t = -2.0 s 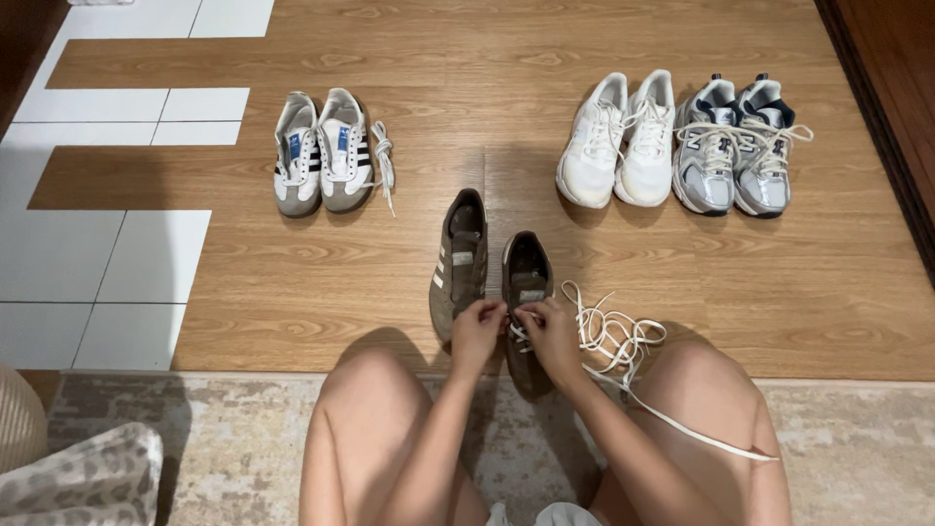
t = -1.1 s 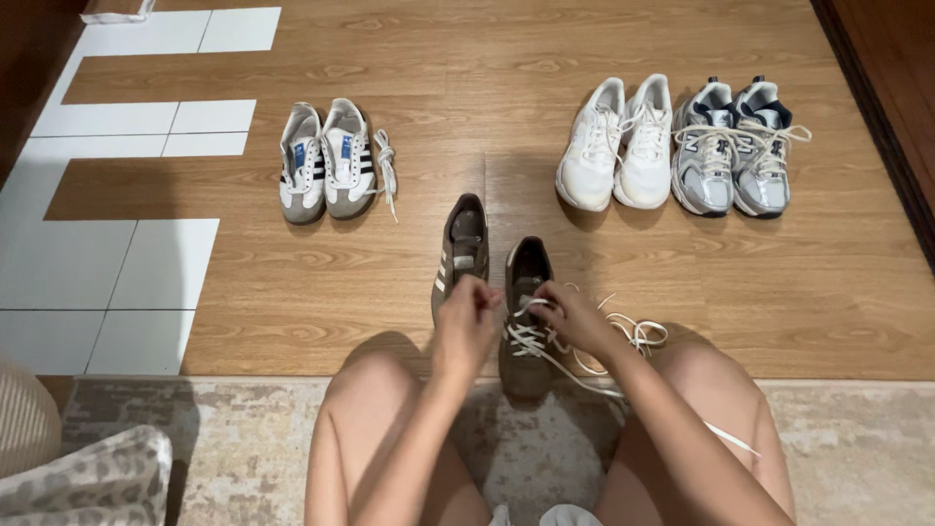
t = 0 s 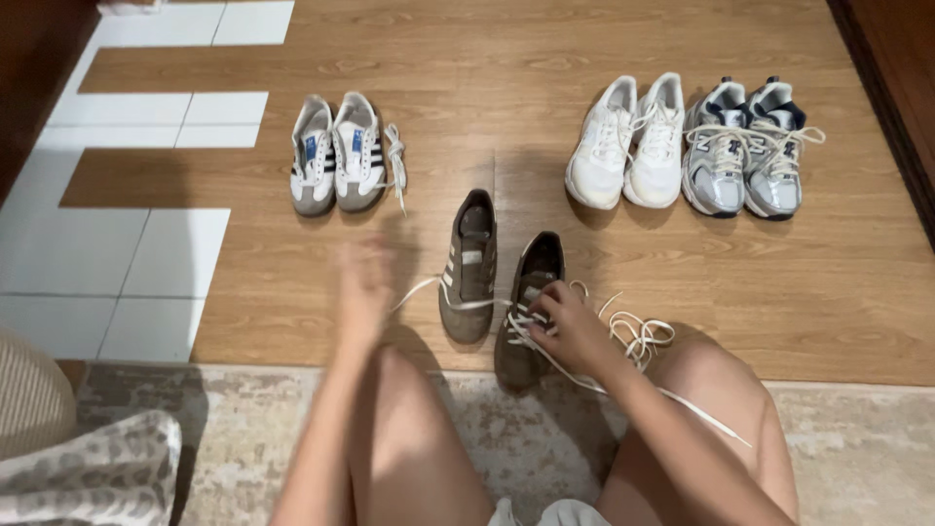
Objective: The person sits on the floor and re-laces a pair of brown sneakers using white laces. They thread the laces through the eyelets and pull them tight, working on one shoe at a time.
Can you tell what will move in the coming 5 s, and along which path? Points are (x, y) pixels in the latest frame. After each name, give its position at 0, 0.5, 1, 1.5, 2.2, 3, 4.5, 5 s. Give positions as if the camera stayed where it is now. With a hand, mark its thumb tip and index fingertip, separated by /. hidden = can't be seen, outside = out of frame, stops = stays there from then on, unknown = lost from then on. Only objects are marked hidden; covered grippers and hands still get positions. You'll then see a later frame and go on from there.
brown sneaker with white stripes: (529, 310) (536, 308) (541, 297) (541, 297) (548, 301) (548, 303) (553, 315) (555, 314)
white shoelace: (522, 324) (531, 324) (533, 311) (533, 313) (546, 319) (553, 324) (555, 325) (562, 326)
left hand: (382, 259)/(373, 242) (521, 302)/(520, 285) (468, 266)/(477, 271) (561, 294)/(564, 281) (538, 297)/(533, 291) (541, 306)/(550, 299) (525, 300)/(518, 270) (526, 297)/(525, 281)
right hand: (533, 333)/(537, 315) (546, 322)/(547, 334) (645, 279)/(635, 295) (563, 311)/(564, 299) (557, 293)/(579, 278) (567, 296)/(571, 278) (806, 248)/(800, 250) (926, 174)/(922, 179)

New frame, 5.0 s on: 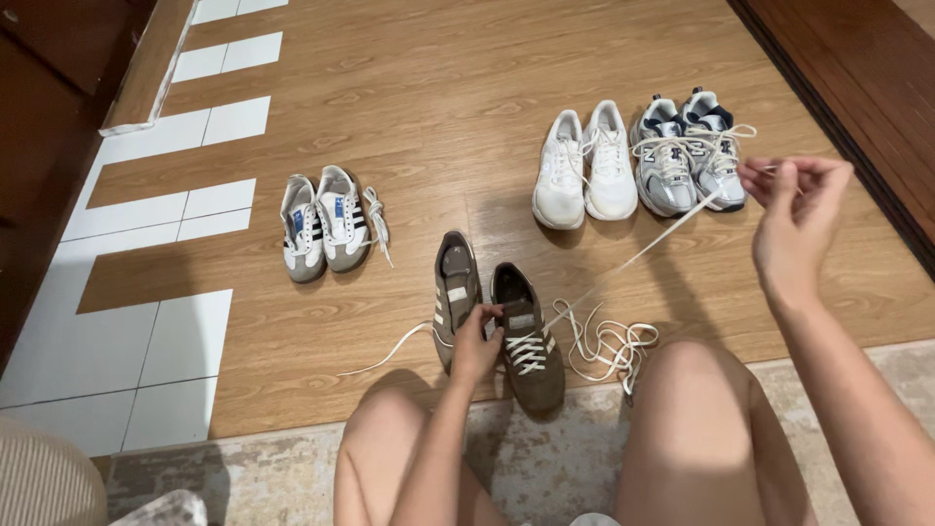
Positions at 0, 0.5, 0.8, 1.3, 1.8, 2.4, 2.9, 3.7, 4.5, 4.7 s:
left hand: (502, 329)/(497, 313) (513, 338)/(516, 333) (531, 338)/(528, 329) (522, 337)/(519, 330) (526, 331)/(523, 327) (523, 319)/(521, 315) (488, 318)/(487, 329) (526, 281)/(532, 288) (499, 326)/(495, 326) (497, 326)/(495, 326)
right hand: (784, 163)/(784, 167) (560, 325)/(559, 313) (543, 330)/(547, 327) (538, 322)/(540, 339) (549, 330)/(542, 339) (557, 326)/(550, 335) (565, 296)/(565, 313) (610, 205)/(606, 173) (516, 329)/(516, 324) (514, 329)/(514, 324)

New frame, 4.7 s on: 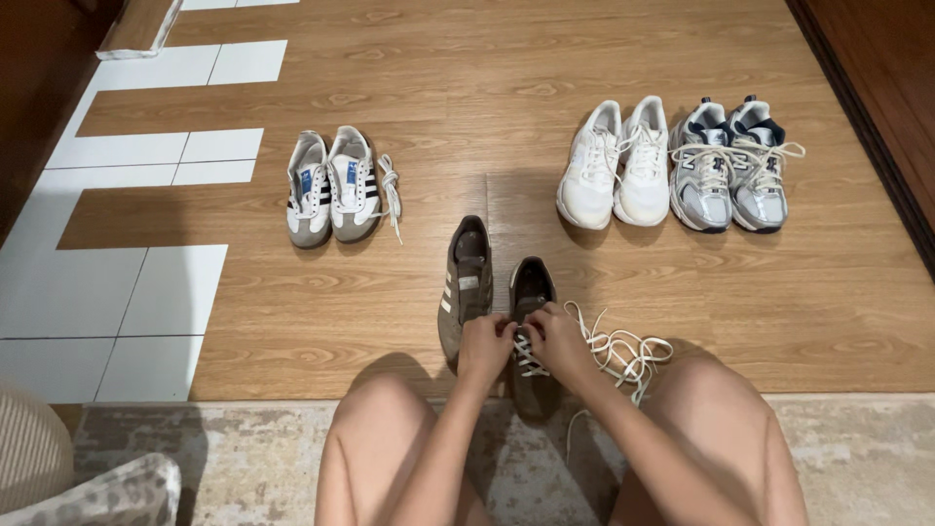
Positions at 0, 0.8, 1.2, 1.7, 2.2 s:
left hand: (511, 321)/(508, 320) (425, 309)/(428, 308) (307, 277)/(314, 277) (319, 275)/(309, 269) (509, 325)/(507, 311)
right hand: (529, 327)/(530, 321) (545, 339)/(541, 326) (545, 337)/(539, 325) (529, 335)/(534, 329) (531, 328)/(532, 322)

